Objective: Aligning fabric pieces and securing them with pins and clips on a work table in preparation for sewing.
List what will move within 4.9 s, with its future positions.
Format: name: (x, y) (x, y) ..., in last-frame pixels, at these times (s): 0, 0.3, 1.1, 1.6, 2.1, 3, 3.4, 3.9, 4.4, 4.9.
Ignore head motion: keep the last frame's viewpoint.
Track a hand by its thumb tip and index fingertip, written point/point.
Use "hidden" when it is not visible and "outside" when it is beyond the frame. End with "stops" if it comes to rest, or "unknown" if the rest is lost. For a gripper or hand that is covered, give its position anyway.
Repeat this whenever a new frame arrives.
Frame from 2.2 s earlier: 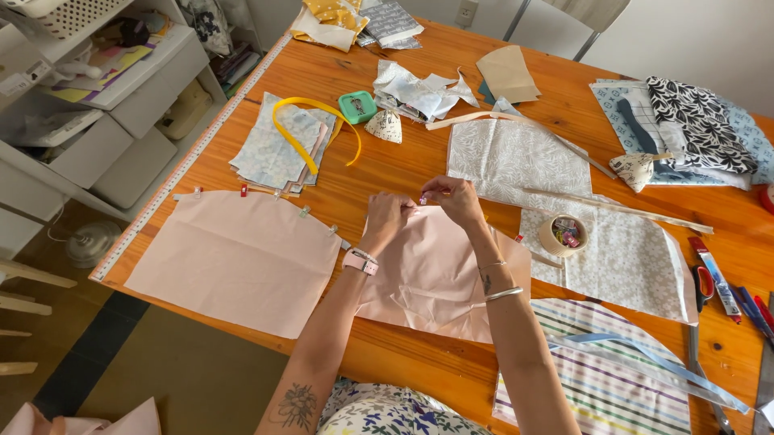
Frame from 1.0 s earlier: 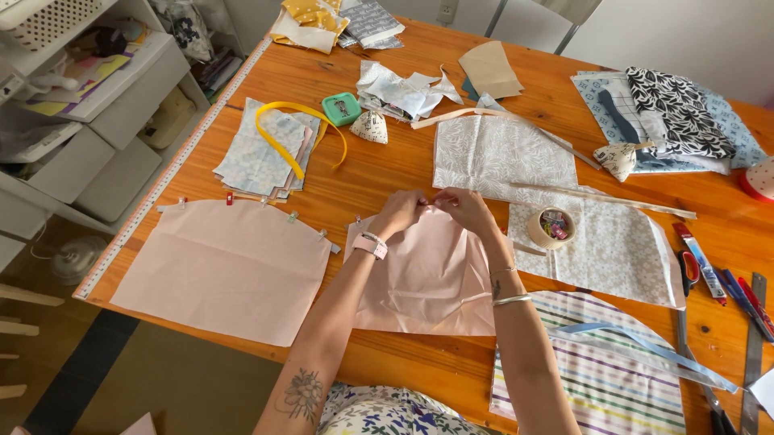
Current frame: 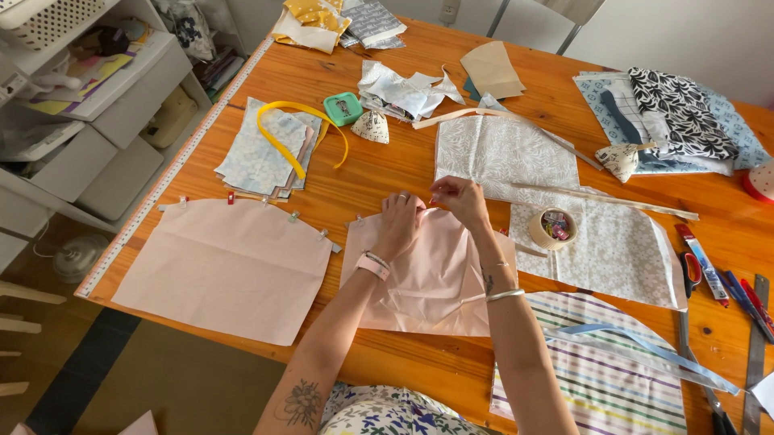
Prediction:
left hand: (425, 213)/(420, 209) (426, 211)/(420, 209) (437, 214)/(436, 207) (457, 244)/(459, 214) (458, 246)/(467, 221) (481, 255)/(481, 233) (488, 263)/(495, 237) (492, 270)/(503, 242) (492, 270)/(506, 246) (493, 271)/(510, 247)
right hand: (428, 199)/(430, 188) (430, 203)/(428, 196) (460, 219)/(460, 207) (466, 210)/(466, 206) (458, 204)/(458, 196) (505, 227)/(496, 222) (504, 232)/(504, 228) (505, 225)/(505, 220) (506, 226)/(500, 220) (498, 229)/(502, 220)

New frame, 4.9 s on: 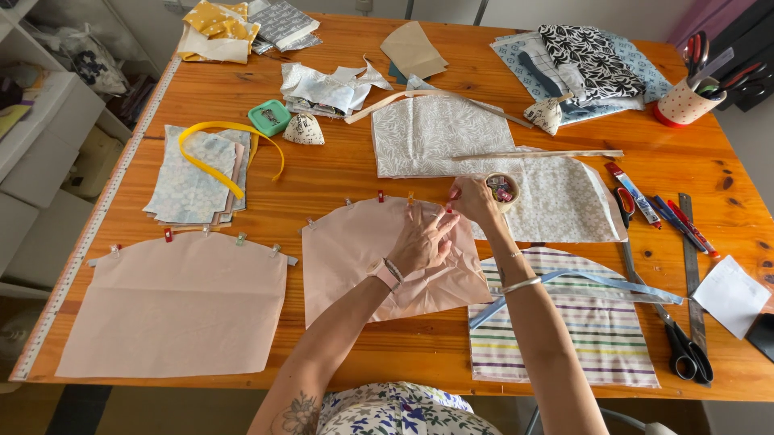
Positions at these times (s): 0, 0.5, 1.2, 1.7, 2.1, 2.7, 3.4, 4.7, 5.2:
wrinkled pink fabric panel: (391, 261) (392, 259) (268, 282) (182, 296) stops
gray leaf-print fabric panel: (441, 137) (441, 137) (441, 137) (441, 137) (435, 120) (418, 216) (409, 264) stops
long beige binding strip: (447, 94) (447, 94) (447, 94) (447, 94) (447, 94) (447, 94) (385, 176) (411, 184) (444, 228)
small round cup of sewing clips: (499, 191) (499, 191) (499, 191) (499, 191) (493, 169) (543, 166) stops
pale floral fabric panel: (545, 199) (545, 199) (545, 199) (545, 199) (545, 199) (580, 177) (574, 184) stops
short beige binding strip: (539, 153) (539, 153) (539, 153) (539, 153) (539, 153) (547, 140) stops
red sewing clip: (381, 196) (381, 196) (262, 197) (227, 211) (208, 218) stops
orange sewing clip: (410, 197) (410, 197) (319, 200) (268, 216) (241, 225) stops
red sewing clip: (450, 207) (450, 206) (384, 214) (281, 244) stops
left hand: (447, 245)/(458, 219) (330, 228)/(308, 197) (149, 251)/(147, 239) (238, 215)/(227, 195) (424, 178)/(421, 149) (420, 287)/(408, 239) (404, 197)/(399, 163) (413, 228)/(418, 214) (367, 245)/(367, 241)
right hand: (446, 203)/(448, 194) (440, 218)/(445, 205) (373, 235)/(368, 223) (363, 206)/(373, 180) (467, 178)/(498, 153) (521, 172)/(552, 153) (397, 191)/(394, 186) (427, 141)/(426, 145) (508, 198)/(513, 198)

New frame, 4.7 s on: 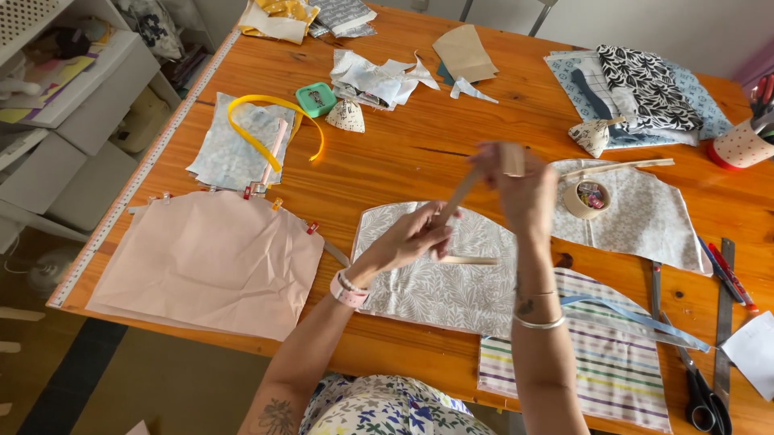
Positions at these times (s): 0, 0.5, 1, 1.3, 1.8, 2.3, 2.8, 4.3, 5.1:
long beige binding strip: (464, 190) (482, 240) (480, 234) (491, 232) (484, 234) stops
small round cup of sewing clips: (589, 198) (589, 198) (589, 198) (589, 198) (589, 198) (589, 198) (589, 198) (397, 175) (387, 173)
left hand: (449, 234)/(456, 221) (395, 243)/(396, 239) (381, 226)/(385, 222) (389, 220)/(390, 207) (371, 231)/(365, 210) (372, 234)/(360, 205) (373, 214)/(374, 202) (374, 217)/(376, 210) (382, 217)/(381, 209)
right hand: (478, 148)/(476, 153) (544, 218)/(549, 220) (557, 242)/(573, 249) (405, 221)/(397, 211) (383, 212)/(379, 210) (382, 210)/(379, 207) (376, 208)/(372, 204) (382, 188)/(401, 157) (385, 210)/(385, 208)

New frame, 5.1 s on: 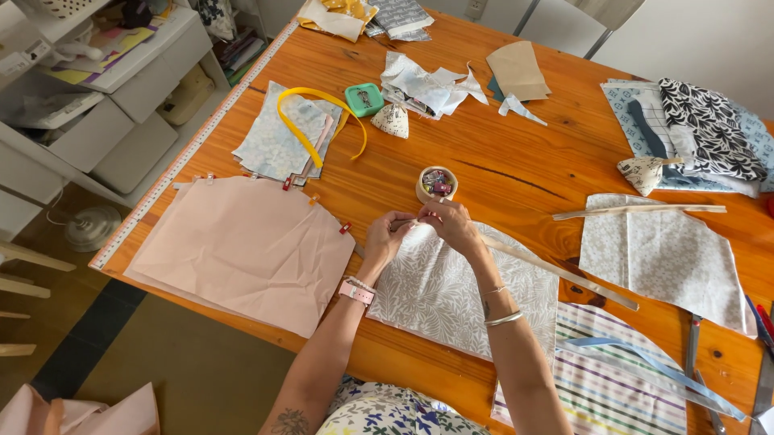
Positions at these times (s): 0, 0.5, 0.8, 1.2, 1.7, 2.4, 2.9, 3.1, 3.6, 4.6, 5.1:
long beige binding strip: (514, 253) (514, 244) (512, 242) (512, 243) (512, 242) (515, 242) (514, 243) (514, 242) (514, 240) (507, 237) (506, 237)
right hand: (420, 219)/(421, 217) (437, 181)/(441, 170) (431, 187)/(421, 177) (425, 191)/(429, 181) (423, 184)/(428, 184) (419, 201)/(418, 194) (414, 214)/(412, 201) (418, 227)/(409, 197) (436, 226)/(437, 210) (438, 181)/(437, 176) (428, 175)/(428, 176)

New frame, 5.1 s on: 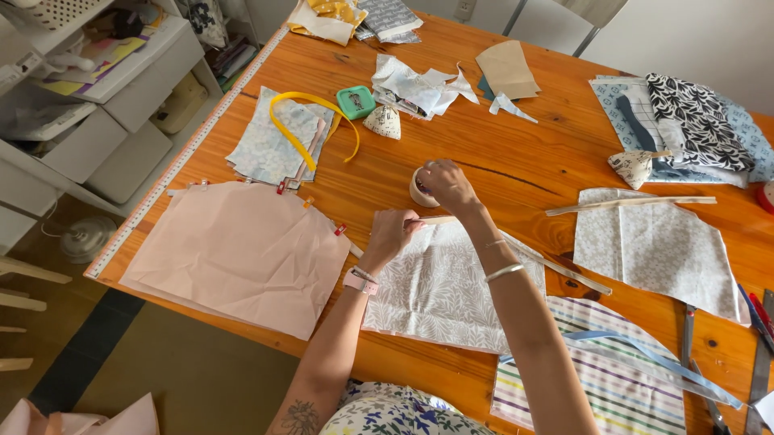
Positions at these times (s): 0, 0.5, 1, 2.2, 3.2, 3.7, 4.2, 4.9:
long beige binding strip: (502, 236) (508, 240) (508, 238) (449, 218) (485, 225) (457, 218) stops
left hand: (422, 225)/(420, 224) (426, 226)/(423, 224) (424, 226)/(421, 223) (440, 224)/(436, 222) (442, 219)/(441, 218) (442, 222)/(442, 222) (441, 220)/(436, 217) (431, 216)/(434, 209)
right hand: (423, 176)/(423, 178) (432, 214)/(428, 203) (428, 215)/(421, 207) (451, 221)/(455, 219) (427, 177)/(430, 175) (441, 190)/(445, 187) (444, 207)/(445, 204) (448, 225)/(434, 192)

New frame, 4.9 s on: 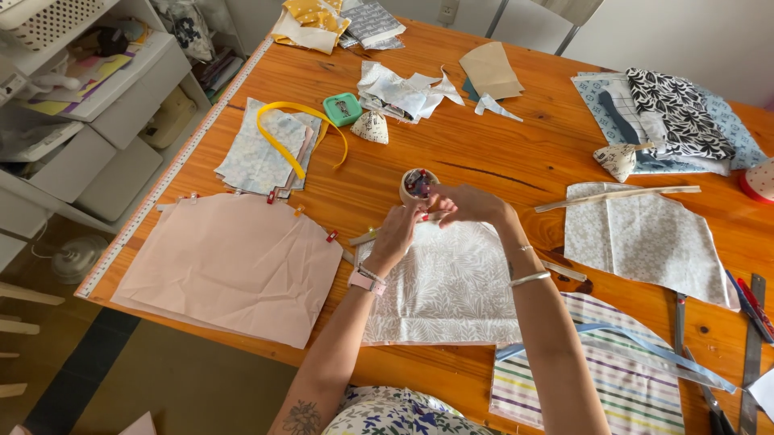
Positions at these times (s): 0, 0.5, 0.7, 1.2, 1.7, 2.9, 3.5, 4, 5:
long beige binding strip: (444, 216) (442, 216) (442, 216) (482, 220) (477, 221) (453, 222) stops
left hand: (421, 219)/(423, 212) (439, 225)/(434, 223) (439, 219)/(436, 221) (437, 220)/(436, 220) (440, 220)/(439, 219) (440, 224)/(439, 221) (437, 223)/(434, 220) (442, 232)/(434, 222) (444, 225)/(446, 221)
right hand: (438, 227)/(423, 196) (448, 218)/(449, 215) (446, 215)/(451, 216) (421, 179)/(424, 174) (421, 177)/(426, 175) (445, 197)/(441, 198) (438, 216)/(429, 203) (454, 220)/(453, 218) (461, 227)/(459, 220)

